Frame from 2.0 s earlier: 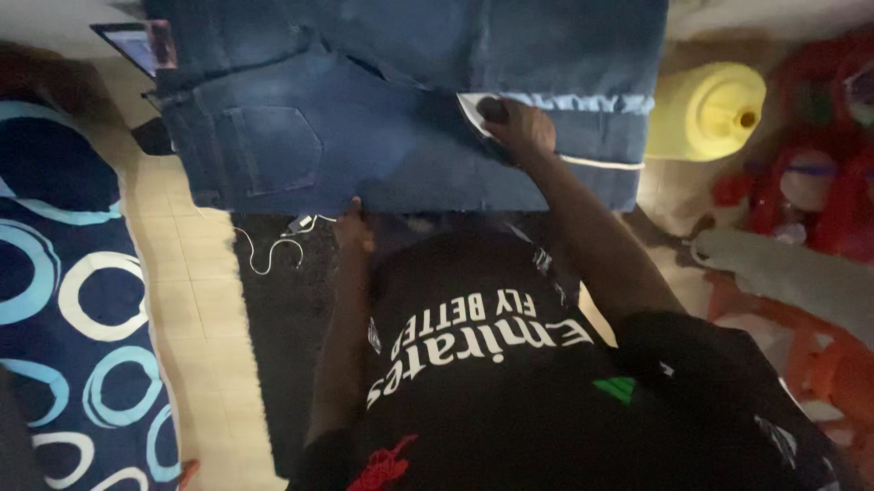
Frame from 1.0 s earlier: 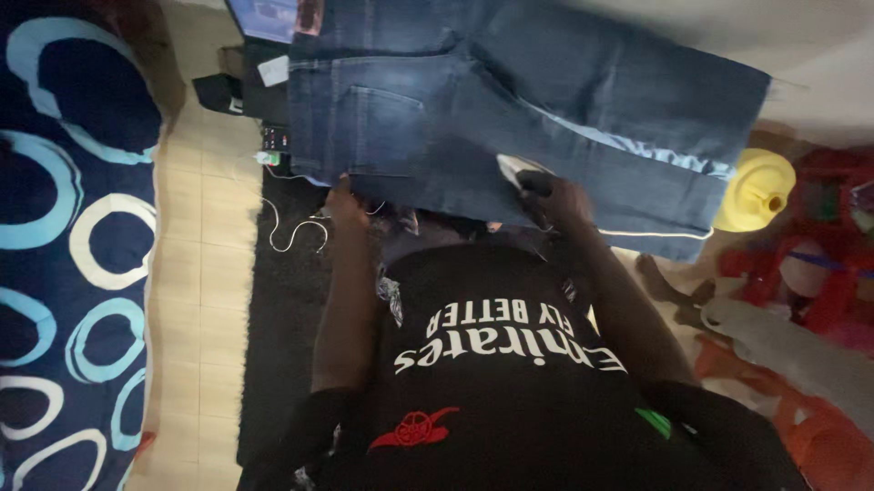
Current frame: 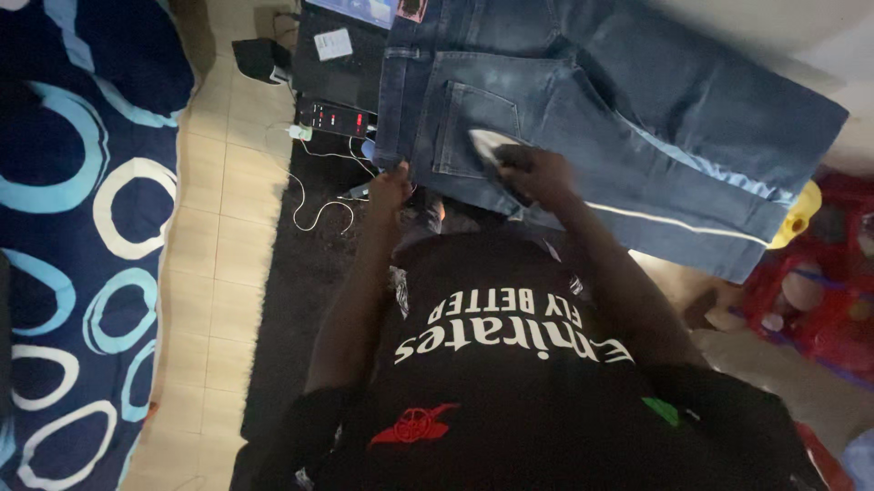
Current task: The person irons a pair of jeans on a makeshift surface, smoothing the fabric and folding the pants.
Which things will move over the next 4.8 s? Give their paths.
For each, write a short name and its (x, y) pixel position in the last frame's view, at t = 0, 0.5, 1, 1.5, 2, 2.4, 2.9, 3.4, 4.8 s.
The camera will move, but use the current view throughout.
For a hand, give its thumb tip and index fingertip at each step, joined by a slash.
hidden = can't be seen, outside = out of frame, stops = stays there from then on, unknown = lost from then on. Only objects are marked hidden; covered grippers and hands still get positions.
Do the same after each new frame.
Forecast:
white and black clothes iron: (503, 162) (488, 124) (554, 108) (605, 136) (626, 143) (624, 166) (633, 178) (699, 160) (786, 221)
left hand: (406, 164)/(406, 177) (407, 168)/(411, 184) (457, 117)/(444, 111) (513, 146)/(535, 71) (509, 150)/(532, 76) (488, 146)/(502, 74) (487, 150)/(477, 114) (488, 192)/(475, 183) (537, 179)/(537, 190)
right hand: (504, 175)/(504, 155) (475, 145)/(480, 116) (544, 125)/(550, 104) (600, 147)/(611, 134) (621, 154)/(636, 142) (616, 179)/(624, 167) (634, 169)/(637, 176) (698, 156)/(699, 159) (800, 213)/(792, 229)

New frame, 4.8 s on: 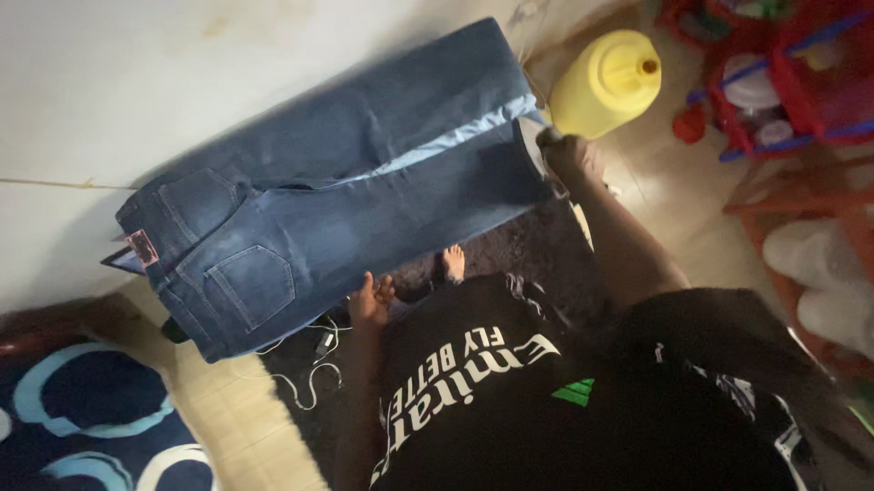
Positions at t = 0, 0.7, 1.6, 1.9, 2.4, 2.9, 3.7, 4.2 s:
white and black clothes iron: (544, 151) (521, 146) (425, 207) (406, 199) (430, 231) (377, 265) (338, 296) (347, 209)
left hand: (366, 268)/(376, 273) (364, 270)/(375, 269) (358, 279)/(374, 280) (350, 284)/(360, 286) (270, 338)/(276, 329) (246, 342)/(257, 337) (283, 334)/(301, 324) (311, 319)/(318, 314)
right hand: (543, 141)/(556, 151) (518, 145)/(531, 127) (417, 222)/(408, 204) (402, 207)/(402, 184) (428, 234)/(429, 218) (382, 277)/(375, 258) (347, 309)/(332, 287) (357, 222)/(349, 198)

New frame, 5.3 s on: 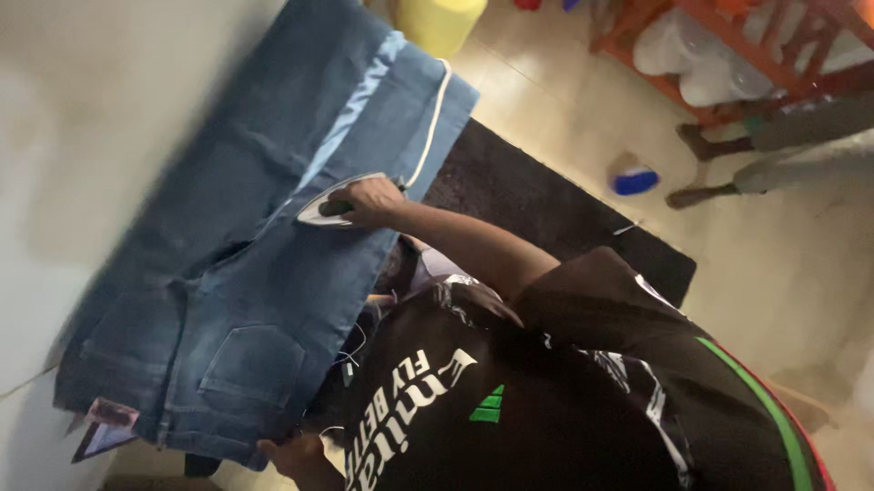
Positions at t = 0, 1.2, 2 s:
white and black clothes iron: (341, 205) (337, 199) (317, 298)
left hand: (245, 433)/(256, 399) (280, 388)/(285, 379) (291, 379)/(301, 377)
right hand: (346, 216)/(331, 195) (344, 203)/(333, 180) (334, 304)/(318, 302)

